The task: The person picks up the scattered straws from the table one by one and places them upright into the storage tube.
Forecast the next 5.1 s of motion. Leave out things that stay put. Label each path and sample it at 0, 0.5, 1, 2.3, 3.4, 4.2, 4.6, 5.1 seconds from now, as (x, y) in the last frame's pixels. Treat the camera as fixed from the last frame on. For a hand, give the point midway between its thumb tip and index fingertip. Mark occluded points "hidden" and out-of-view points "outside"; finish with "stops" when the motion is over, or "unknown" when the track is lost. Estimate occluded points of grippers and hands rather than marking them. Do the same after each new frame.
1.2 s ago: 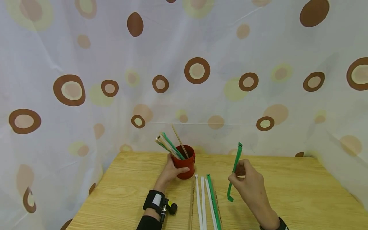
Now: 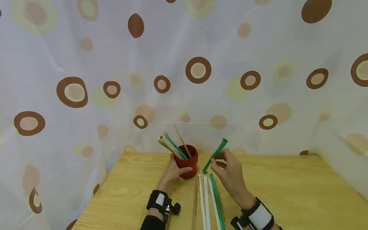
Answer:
green wrapped straw: (214, 155) (191, 140) (185, 144) (177, 147) stops
brown paper-wrapped straw: (221, 206) (221, 206) (221, 206) (221, 206) (223, 204) (223, 189) (228, 173) (228, 172)
right hand: (215, 156) (195, 141) (191, 147) (225, 200) (224, 203) (227, 183) (232, 171) (231, 169)

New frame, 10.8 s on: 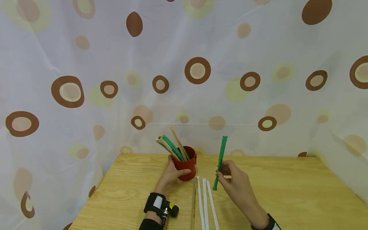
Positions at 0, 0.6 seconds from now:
green wrapped straw: (220, 163) (197, 134)
right hand: (221, 168) (197, 138)

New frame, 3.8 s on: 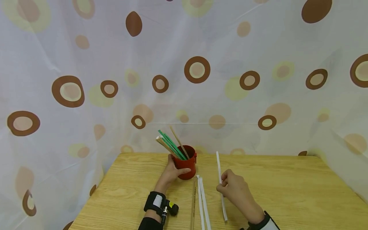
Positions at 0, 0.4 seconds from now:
white wrapped straw: (221, 186) (224, 172)
right hand: (224, 181) (226, 171)

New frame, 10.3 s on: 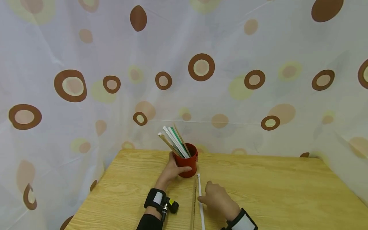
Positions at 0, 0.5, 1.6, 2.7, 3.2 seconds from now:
white wrapped straw: (201, 203) (202, 202) (211, 170) (220, 157) (218, 158)
right hand: (206, 192) (208, 201) (216, 173) (222, 163) (221, 165)

